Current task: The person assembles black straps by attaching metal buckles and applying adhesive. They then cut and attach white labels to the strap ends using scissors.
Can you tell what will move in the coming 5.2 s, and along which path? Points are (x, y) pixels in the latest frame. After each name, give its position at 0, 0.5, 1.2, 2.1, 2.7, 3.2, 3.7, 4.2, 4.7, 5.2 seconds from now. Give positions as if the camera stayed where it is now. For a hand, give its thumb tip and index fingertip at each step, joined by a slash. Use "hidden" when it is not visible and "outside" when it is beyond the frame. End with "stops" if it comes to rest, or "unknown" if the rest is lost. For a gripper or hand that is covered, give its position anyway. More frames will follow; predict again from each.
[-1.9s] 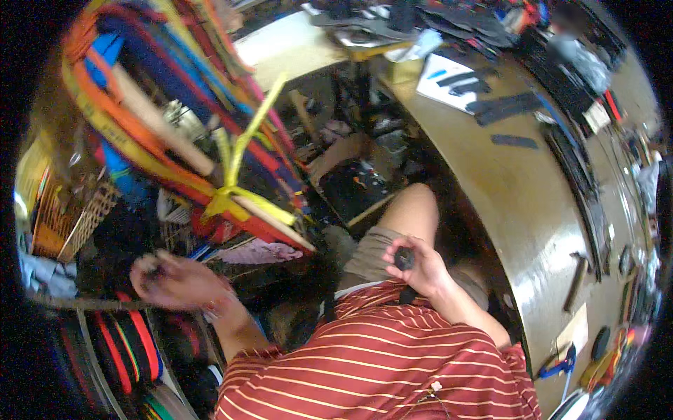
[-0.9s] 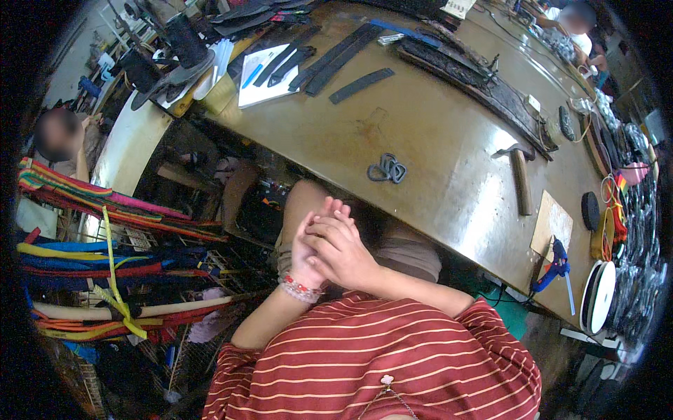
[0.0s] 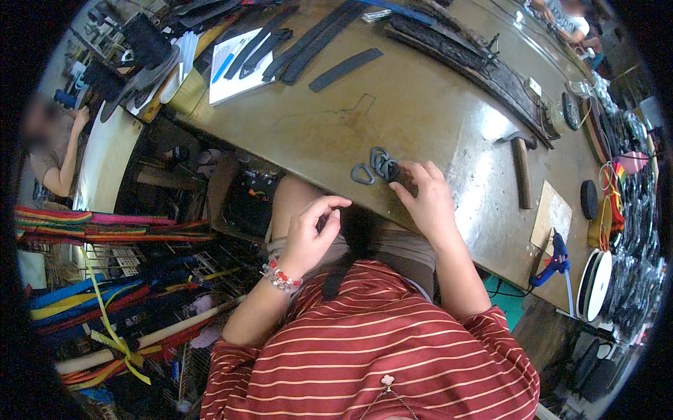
bunch of dark buckle rings: (323, 222) (332, 214) (347, 202) (361, 222) (322, 196) (294, 177) (299, 232) (192, 366) hidden hidden
bunch of dark triangular buckles: (377, 167) (379, 164) (396, 162) (396, 162) (357, 157) (363, 154) hidden hidden hidden hidden
left hand: (340, 213)/(345, 204) (358, 178)/(357, 156) (346, 194)/(368, 151) (365, 222)/(385, 186) (344, 150)/(349, 139) (288, 166)/(295, 152) (289, 210)/(304, 197) (179, 369)/(176, 363) (97, 315)/(96, 312) (122, 391)/(112, 395)
right hand: (400, 187)/(405, 171) (385, 191)/(382, 169) (401, 179)/(403, 169) (394, 203)/(400, 192) (380, 172)/(385, 148) (374, 171)/(385, 161) (299, 245)/(301, 235) (251, 336)/(230, 330) (280, 279)/(274, 275) (376, 248)/(376, 242)

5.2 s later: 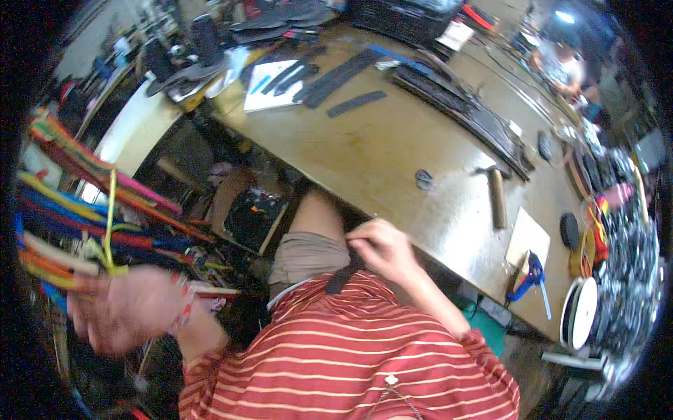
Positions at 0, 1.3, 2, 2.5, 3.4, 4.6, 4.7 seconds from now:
long black webbing strap: (333, 76) (333, 76) (326, 72) (377, 98) (449, 185) (512, 207) (509, 223)
long black webbing strap: hidden (335, 74) (324, 77) (372, 103) (448, 184) (465, 176) (465, 176)
short black webbing strap: hidden hidden hidden hidden (400, 141) (367, 102) (367, 102)
dark triangular buckle ring: (423, 182) (423, 182) (423, 182) (423, 182) (423, 182) (411, 159) (430, 172)
wooden-handled hammer: (496, 194) (496, 194) (498, 180) (500, 187) stops
left hand: (94, 288)/(80, 291) (307, 99)/(306, 85) (295, 111)/(293, 99) (371, 164)/(364, 147) (381, 146)/(388, 143) (407, 155)/(409, 151) (421, 178)/(425, 167)
right hand: (360, 242)/(361, 237) (498, 197)/(501, 196) (497, 197)/(500, 193) (362, 140)/(363, 155) (479, 247)/(492, 233) (503, 222)/(507, 203) (494, 234)/(490, 227)

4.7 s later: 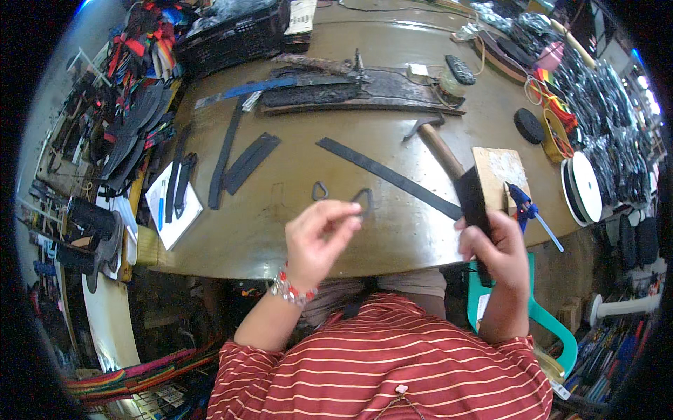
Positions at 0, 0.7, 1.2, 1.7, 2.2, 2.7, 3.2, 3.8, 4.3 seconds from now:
long black webbing strap: (475, 210) (440, 239) (420, 252) (410, 263) (404, 270) (396, 266) (393, 221) (416, 177) (417, 182)
dark triangular buckle ring: (362, 201) (403, 260) (391, 261) (382, 264) (381, 261) (382, 264) (326, 210) (348, 194) (354, 204)
blue hot glue gun: (522, 207) (522, 207) (522, 207) (522, 207) (522, 207) (522, 207) (522, 207) (522, 200) (448, 209)
left hand: (357, 224)/(354, 210) (392, 267)/(390, 255) (380, 260)/(376, 253) (371, 262)/(366, 256) (369, 257)/(368, 249) (377, 265)/(376, 253) (316, 211)/(332, 197) (343, 189)/(348, 180) (351, 202)/(355, 190)
right hand: (465, 233)/(457, 224) (409, 271)/(408, 266) (428, 257)/(420, 256) (419, 266)/(412, 266) (416, 273)/(411, 273) (387, 273)/(393, 268) (446, 251)/(436, 221) (511, 209)/(520, 207) (447, 230)/(456, 216)

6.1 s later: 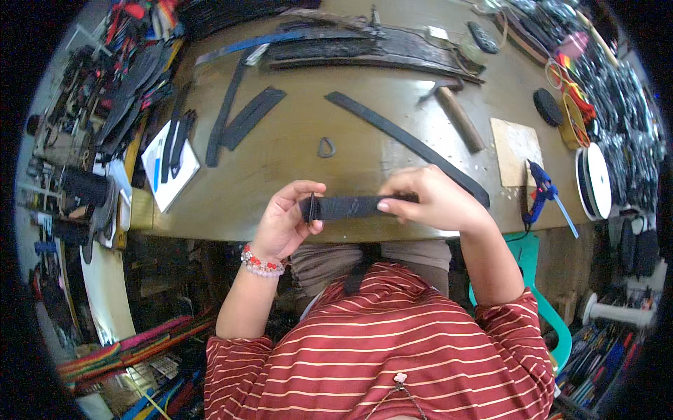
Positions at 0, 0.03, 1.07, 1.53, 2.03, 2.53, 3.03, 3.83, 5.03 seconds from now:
long black webbing strap: (363, 207) (359, 212) (398, 245) (402, 237) (402, 254) (409, 251) (411, 247) (368, 235) (310, 220)
dark triangular buckle ring: (312, 208) (309, 213) (353, 238) (361, 227) (359, 252) (369, 244) (370, 232) (346, 218) (276, 167)
wooden-handled hammer: (459, 117) (459, 117) (459, 117) (459, 117) (459, 117) (459, 117) (459, 117) (459, 117) (294, 189)
left hand: (305, 203)/(320, 189) (298, 207)/(314, 192) (363, 242)/(346, 236) (369, 230)/(355, 229) (357, 254)/(355, 256) (382, 256)/(362, 244) (385, 244)/(363, 236) (353, 225)/(342, 220) (280, 170)/(272, 173)
right hand: (391, 202)/(392, 196) (380, 211)/(385, 210) (414, 252)/(418, 249) (419, 247)/(423, 242) (421, 256)/(424, 252) (423, 257)/(426, 254) (426, 256)/(429, 250) (378, 223)/(383, 226) (317, 220)/(296, 184)

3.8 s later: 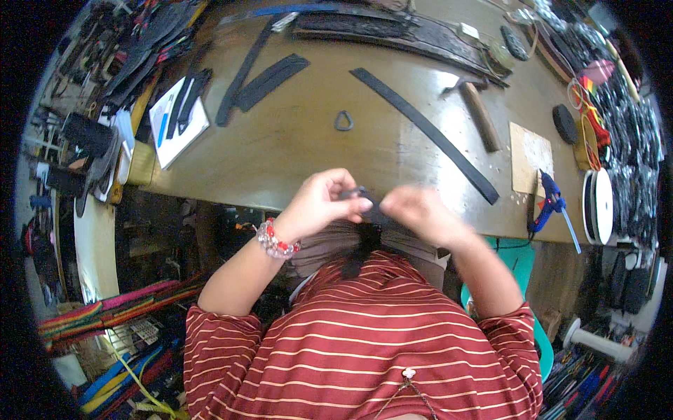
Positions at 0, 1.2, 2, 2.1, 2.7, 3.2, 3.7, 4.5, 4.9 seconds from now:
long black webbing strap: (376, 215) (320, 194) (351, 142) (352, 110) (304, 90) stops
long black webbing strap: (429, 129) (429, 129) (429, 129) (429, 129) (406, 118) (418, 139) (436, 180) (455, 198) (454, 199)
dark triangular buckle ring: (355, 195) (287, 135) (378, 59) (416, 31) (374, 51) stops
dark triangular buckle ring: (343, 122) (343, 122) (350, 128) (351, 128) (355, 132) (370, 165) (393, 219) (401, 244) (402, 246)
wooden-handled hammer: (480, 113) (300, 155) (488, 116) stops
left hand: (362, 203)/(351, 196) (293, 139)/(283, 141) (372, 133)/(367, 112) (343, 164)/(338, 136) (352, 134)/(356, 123) (346, 127)/(345, 115) (396, 199)/(405, 191) (388, 234)/(408, 213) (389, 235)/(412, 215)
right hand: (388, 205)/(392, 210) (325, 193)/(309, 152) (368, 85)/(367, 76) (402, 39)/(401, 40) (392, 114)/(405, 105) (486, 140)/(498, 135) (404, 224)/(411, 225) (417, 251)/(420, 251) (417, 253)/(420, 253)

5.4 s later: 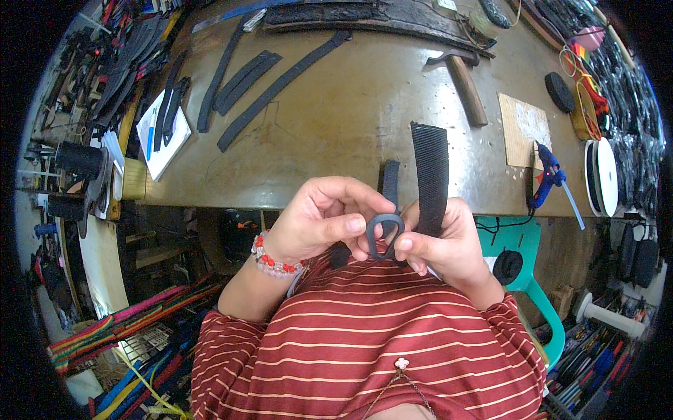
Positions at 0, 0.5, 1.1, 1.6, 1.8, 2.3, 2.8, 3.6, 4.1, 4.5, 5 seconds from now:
long black webbing strap: (432, 181) (430, 185) (408, 198) (406, 209) (409, 203) (399, 169) (419, 90) (429, 97) (428, 97) (426, 99) (412, 150)
dark triangular buckle ring: (384, 235) (383, 240) (376, 198) (372, 202) (387, 205) (356, 162) (344, 107) (361, 118) (362, 118) (360, 117) (334, 138)
blue hot glue gun: (550, 172) (550, 172) (550, 172) (550, 172) (550, 172) (550, 172) (550, 172) (443, 122) (431, 116) (487, 132) (552, 174)
left hand: (358, 222)/(385, 203) (367, 222)/(392, 210) (365, 196)/(366, 189) (362, 190)/(372, 189) (379, 191)/(384, 191) (348, 162)/(353, 145) (342, 104)/(343, 103) (359, 114)/(360, 110) (361, 115)/(362, 110) (357, 113)/(358, 110) (339, 147)/(340, 127)
right hand: (396, 242)/(399, 242) (393, 245)/(398, 249) (424, 206)/(410, 200) (410, 207)/(407, 201) (394, 216)/(397, 203) (417, 202)/(422, 188) (506, 175)/(519, 186) (434, 148)/(452, 136) (423, 136)/(453, 128) (486, 149)/(492, 147) (471, 170)/(480, 147)

